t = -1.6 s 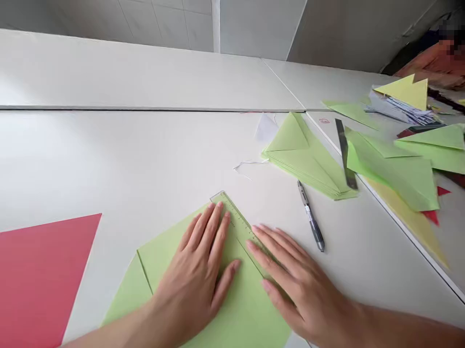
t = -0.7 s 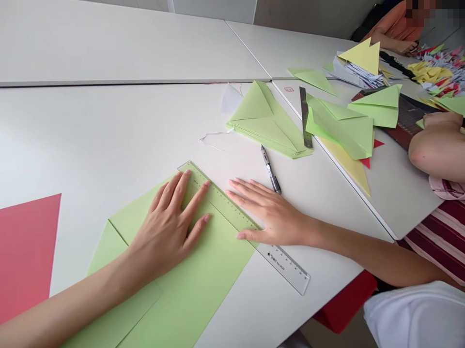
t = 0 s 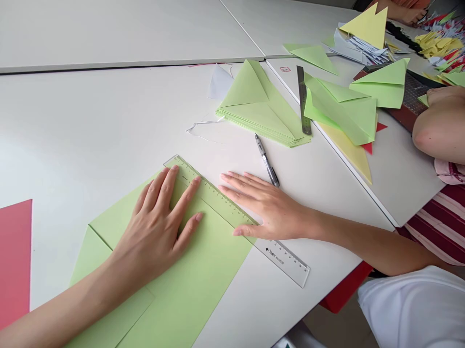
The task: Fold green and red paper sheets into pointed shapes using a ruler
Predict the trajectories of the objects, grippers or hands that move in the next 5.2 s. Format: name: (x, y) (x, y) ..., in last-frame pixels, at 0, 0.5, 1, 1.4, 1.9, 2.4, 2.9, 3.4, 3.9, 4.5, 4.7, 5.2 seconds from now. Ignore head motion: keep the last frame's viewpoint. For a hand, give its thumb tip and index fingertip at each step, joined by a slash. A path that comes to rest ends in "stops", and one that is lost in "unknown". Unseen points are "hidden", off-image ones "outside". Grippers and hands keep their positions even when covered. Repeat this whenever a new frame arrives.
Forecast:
clear plastic ruler: (231, 217) (230, 216) (232, 214) (230, 215) (227, 213) (224, 212) (224, 211) (224, 211) (225, 212) (225, 212) (225, 214) (241, 234)
black and grey pen: (267, 161) (267, 161) (267, 160) (264, 157) (288, 183) (290, 186) (290, 188) (290, 189) (291, 189) (289, 182) (289, 214) (305, 301)
large folded green paper sheet: (166, 271) (164, 269) (164, 260) (161, 255) (162, 243) (166, 238) (166, 237) (166, 237) (167, 238) (163, 240) (155, 257) (146, 313)
left hand: (200, 217)/(202, 178) (206, 224)/(213, 187) (207, 222)/(215, 186) (205, 223)/(213, 187) (204, 223)/(212, 188) (203, 224)/(211, 187) (201, 226)/(210, 186) (201, 225)/(211, 186) (199, 225)/(210, 187) (203, 225)/(211, 186) (204, 226)/(211, 186) (207, 222)/(205, 184)

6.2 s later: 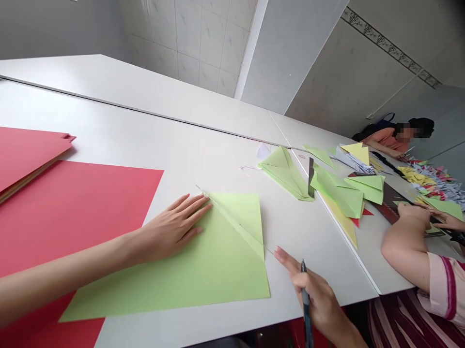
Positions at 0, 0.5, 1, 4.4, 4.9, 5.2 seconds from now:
clear plastic ruler: (240, 227) (252, 214) (256, 223) (260, 221) (260, 221) (260, 225)
black and grey pen: (306, 304) (280, 249) (281, 253) (289, 243) (289, 242) (291, 246)
large folded green paper sheet: (189, 263) (192, 254) (193, 238) hidden hidden hidden
left hand: (202, 230)/(213, 208) (200, 217)/(224, 210) (202, 215)/(218, 209) unknown
right hand: (298, 283)/(302, 303) (266, 237)/(274, 238) (275, 235)/(263, 240) (279, 229)/(279, 233) (280, 229)/(278, 232) (279, 236)/(281, 238)

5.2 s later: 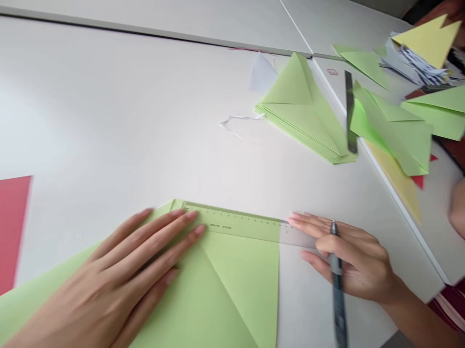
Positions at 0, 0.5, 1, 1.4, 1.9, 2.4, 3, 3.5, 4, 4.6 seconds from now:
clear plastic ruler: (270, 231) (266, 244) (253, 245) (254, 243) (255, 242) (254, 241) (254, 242) (264, 252) (271, 230) (321, 264)
black and grey pen: (338, 284) (249, 171) (248, 180) (245, 180) (245, 180) (247, 180) (246, 181) (270, 208) (364, 316) outside
large folded green paper sheet: hidden (130, 335) (134, 330) (131, 328) (132, 324) (132, 323) (130, 324) outside outside (166, 328)
right hand: (306, 253)/(313, 263) (189, 200)/(199, 205) (189, 199)/(205, 210) (189, 200)/(204, 212) (189, 200)/(204, 212) (189, 201)/(204, 211) (188, 201)/(203, 213) (208, 162)/(190, 179) (321, 295)/(338, 296) outside/(370, 347)

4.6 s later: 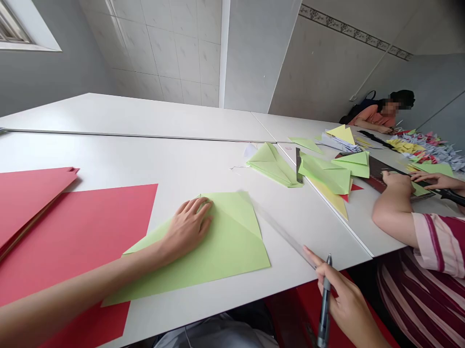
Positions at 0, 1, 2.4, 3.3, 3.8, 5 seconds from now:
clear plastic ruler: (280, 230) (208, 245) (208, 241) (222, 235) (215, 225) (212, 224)
black and grey pen: (325, 302) (270, 199) (263, 194) stops
large folded green paper sheet: (200, 246) (198, 246) (202, 247) (204, 241) (206, 230) (205, 228)
left hand: (211, 215)/(213, 205) (202, 220)/(203, 206) (201, 225)/(197, 201) (206, 220)/(196, 200) stops
right hand: (322, 281)/(307, 273) (260, 191)/(254, 191) (233, 187)/(234, 187) (224, 179)/(230, 181) (227, 182)/(228, 182) (227, 182)/(224, 184)

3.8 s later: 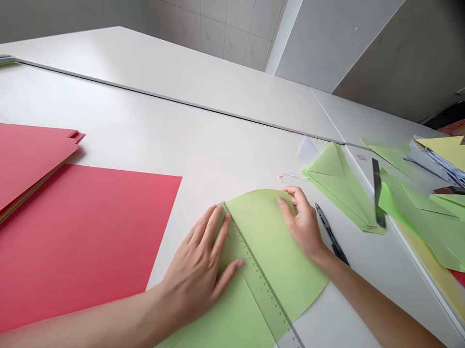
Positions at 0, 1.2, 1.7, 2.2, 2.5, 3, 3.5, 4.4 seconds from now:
clear plastic ruler: (262, 288) (256, 285) (256, 287) (255, 287) (255, 286) (254, 286) (256, 291) (267, 301)
left hand: (243, 264)/(232, 218) (239, 263)/(233, 218) (239, 263)/(235, 217) (239, 263)/(233, 219) (238, 263)/(232, 219) (239, 263)/(231, 220) (240, 263)/(232, 219) (251, 271)/(242, 217)

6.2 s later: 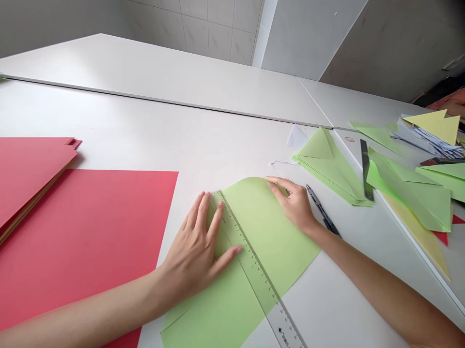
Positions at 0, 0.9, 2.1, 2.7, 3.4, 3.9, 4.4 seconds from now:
clear plastic ruler: (254, 271) (254, 268) (262, 269) (262, 265) (261, 259) (262, 259) (260, 279)
large folded green paper sheet: (235, 269) (234, 267) (238, 265) (242, 260) (244, 253) (245, 253) (237, 274)
left hand: (239, 250)/(223, 206) (238, 246)/(224, 202) (245, 245)/(233, 203) (248, 245)/(234, 203) (252, 245)/(234, 200) (253, 247)/(236, 200) (242, 249)/(227, 205)

